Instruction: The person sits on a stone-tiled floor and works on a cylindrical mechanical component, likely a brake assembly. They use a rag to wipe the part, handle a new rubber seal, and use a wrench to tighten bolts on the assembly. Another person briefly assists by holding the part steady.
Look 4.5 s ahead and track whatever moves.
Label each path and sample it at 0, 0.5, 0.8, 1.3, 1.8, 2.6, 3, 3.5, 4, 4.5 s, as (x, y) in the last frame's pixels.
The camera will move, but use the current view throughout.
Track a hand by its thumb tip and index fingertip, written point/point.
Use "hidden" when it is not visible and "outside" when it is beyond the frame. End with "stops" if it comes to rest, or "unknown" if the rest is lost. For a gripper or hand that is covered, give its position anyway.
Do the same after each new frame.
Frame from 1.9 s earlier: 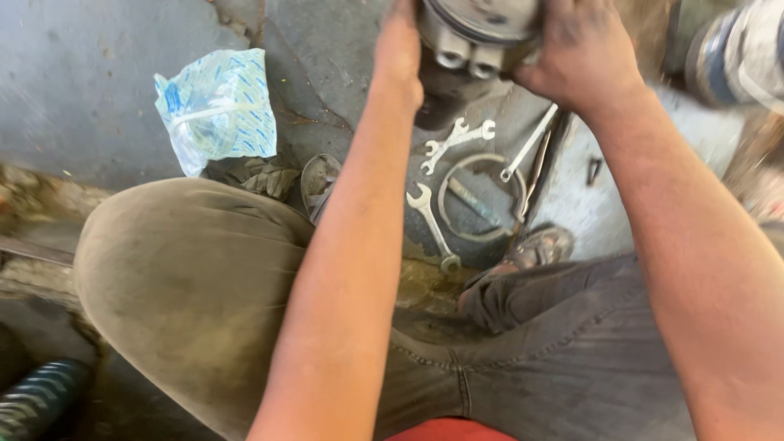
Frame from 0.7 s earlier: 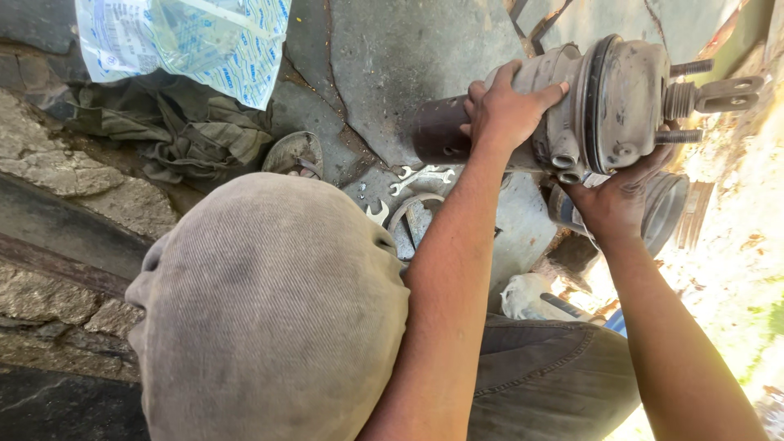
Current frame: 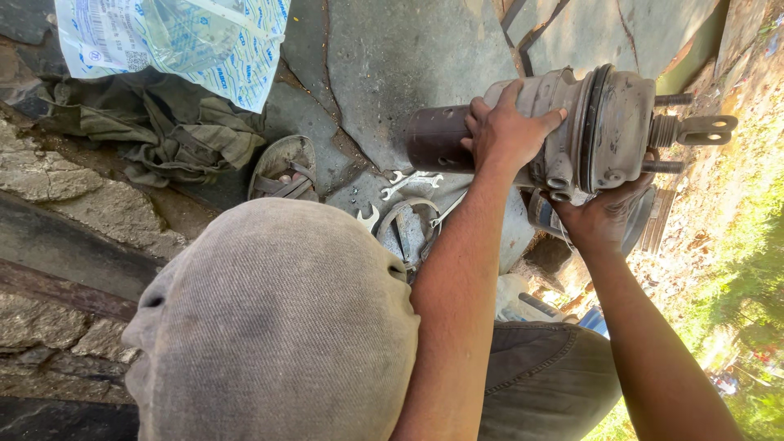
metal brake chamber: (564, 129) (566, 145) (573, 154) (605, 176) (580, 172) (672, 206) (630, 190) (588, 178) (585, 173) (603, 175)
left hand: (565, 116)/(516, 81) (545, 129)/(517, 90) (528, 128)/(509, 88) (606, 64)/(581, 33) outside outside outside outside outside/(781, 13) (755, 62)/(724, 47)
right hand: (547, 197)/(649, 184) (535, 201)/(632, 194) (530, 202)/(619, 199) (653, 220)/(698, 185) (648, 193)/(634, 162) (756, 240)/(751, 218) (708, 191)/(679, 225) (641, 183)/(642, 220) (646, 166)/(642, 206) (666, 167)/(641, 197)

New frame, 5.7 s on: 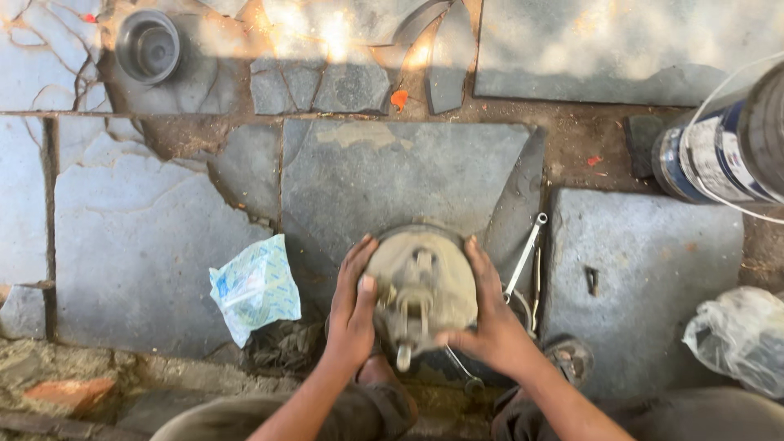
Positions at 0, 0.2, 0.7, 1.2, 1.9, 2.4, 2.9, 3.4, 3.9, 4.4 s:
metal brake chamber: (419, 288) (420, 275) (422, 259) (421, 252) (421, 244) (409, 347) (404, 333) (400, 331) (398, 324) (366, 301)
left hand: (368, 279)/(371, 245) (367, 279)/(372, 252) (370, 271)/(377, 246) (365, 269)/(376, 243) (376, 259)/(383, 230) (361, 260)/(363, 225) (378, 217)/(376, 224) (380, 220)/(375, 225) (374, 210)/(372, 211) (252, 229)/(259, 207)
right hand: (432, 342)/(472, 241) (437, 363)/(464, 250) (445, 356)/(460, 254) (446, 342)/(460, 252) (442, 331)/(462, 232) (453, 271)/(456, 236) (450, 224)/(456, 226) (442, 226)/(455, 223) (434, 205)/(448, 212) (501, 269)/(512, 266)

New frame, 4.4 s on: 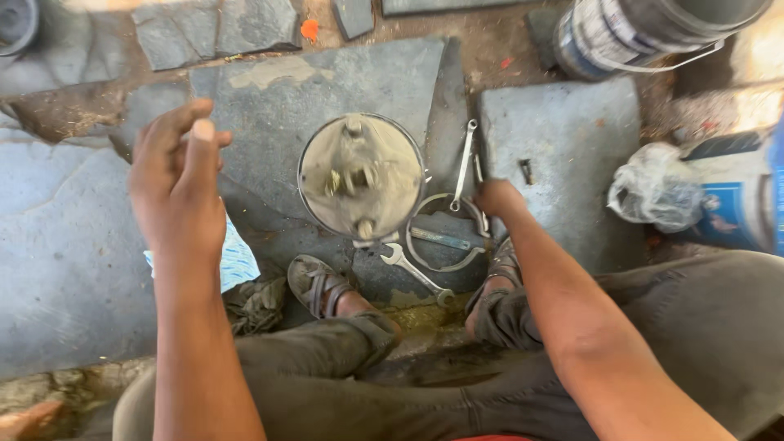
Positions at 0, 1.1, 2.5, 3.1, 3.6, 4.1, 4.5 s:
metal clamp ring: (446, 233) (492, 237) (427, 302) (395, 238) (367, 150) stops
left hand: (207, 132)/(210, 109) (199, 291)/(202, 236) (389, 354)/(354, 302) (340, 311)/(296, 259) (308, 182)/(278, 143) (314, 180)/(289, 148) (313, 173)/(289, 139)
right hand: (471, 196)/(481, 193) (545, 268)/(541, 222) (483, 313)/(485, 286) (463, 287)/(473, 222) (425, 174)/(432, 120) (423, 180)/(437, 124) (420, 177)/(437, 113)

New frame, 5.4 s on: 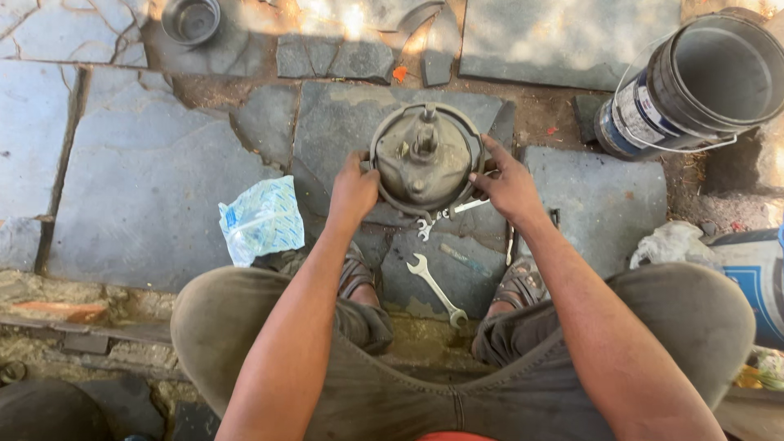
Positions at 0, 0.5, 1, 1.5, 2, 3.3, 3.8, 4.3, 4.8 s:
metal clamp ring: (426, 159) (427, 165) (428, 167) (428, 168) (428, 169) (430, 170) (428, 171) (421, 176) (421, 177)
left hand: (375, 174)/(365, 154) (378, 168)/(369, 168) (382, 158)/(369, 167) (381, 160)/(369, 168) (383, 160)/(369, 170) (385, 161)/(371, 170) (376, 166)/(371, 158) stops
right hand: (473, 179)/(484, 137) (475, 180)/(482, 139) (472, 182)/(482, 141) (470, 184)/(482, 145) (471, 186)/(483, 146) (473, 187)/(485, 147) (473, 197)/(481, 150) (403, 220)/(454, 120) (413, 216)/(437, 131)

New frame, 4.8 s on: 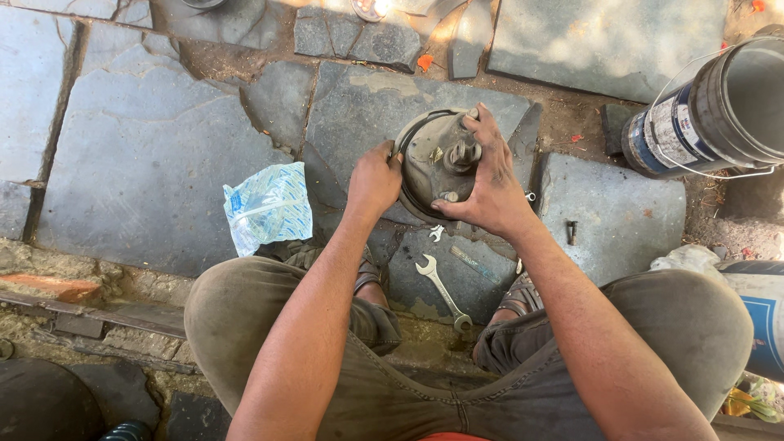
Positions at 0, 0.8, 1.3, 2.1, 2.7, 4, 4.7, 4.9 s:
metal clamp ring: (443, 165) (443, 164) (442, 166) (441, 157) (451, 147) (448, 151) stops
left hand: (398, 153)/(395, 144) (398, 152)/(392, 141) (398, 154)/(393, 143) (386, 145)/(381, 133) (405, 145)/(390, 131) (382, 132)/(389, 132) (380, 147)/(388, 133) (379, 145)/(382, 128)
right hand: (436, 208)/(471, 118) (441, 205)/(463, 124) (443, 206)/(463, 125) (497, 167)/(500, 153) (502, 157)/(508, 145) (500, 157)/(501, 151) stops

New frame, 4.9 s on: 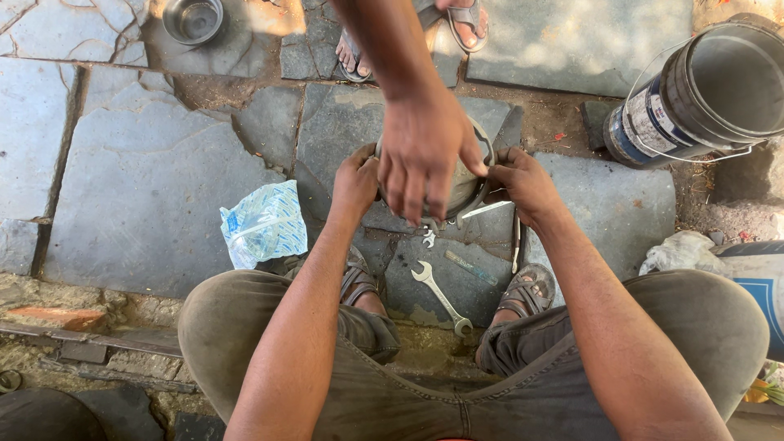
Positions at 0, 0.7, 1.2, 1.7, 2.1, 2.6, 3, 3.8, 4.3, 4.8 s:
metal clamp ring: (436, 165) (437, 170) (437, 169) (436, 164) (440, 166) (439, 165) (438, 166) (432, 163) (428, 173) (429, 184)
left hand: (372, 159)/(375, 144) (394, 158)/(383, 153) (397, 157)/(382, 152) (390, 161)/(380, 147) (380, 151)/(377, 144) (379, 154)/(385, 143) (377, 160)/(383, 147) (372, 154)/(377, 140) (426, 245)/(393, 215) (443, 209)/(394, 193)
right hand: (488, 168)/(488, 164) (484, 164)/(489, 166) (486, 162)/(490, 165) (487, 160)/(486, 163) (490, 171)/(488, 151) (495, 167)/(493, 160) (497, 171)/(491, 161) (491, 164)/(487, 157) (458, 230)/(491, 182) (444, 212)/(470, 184)

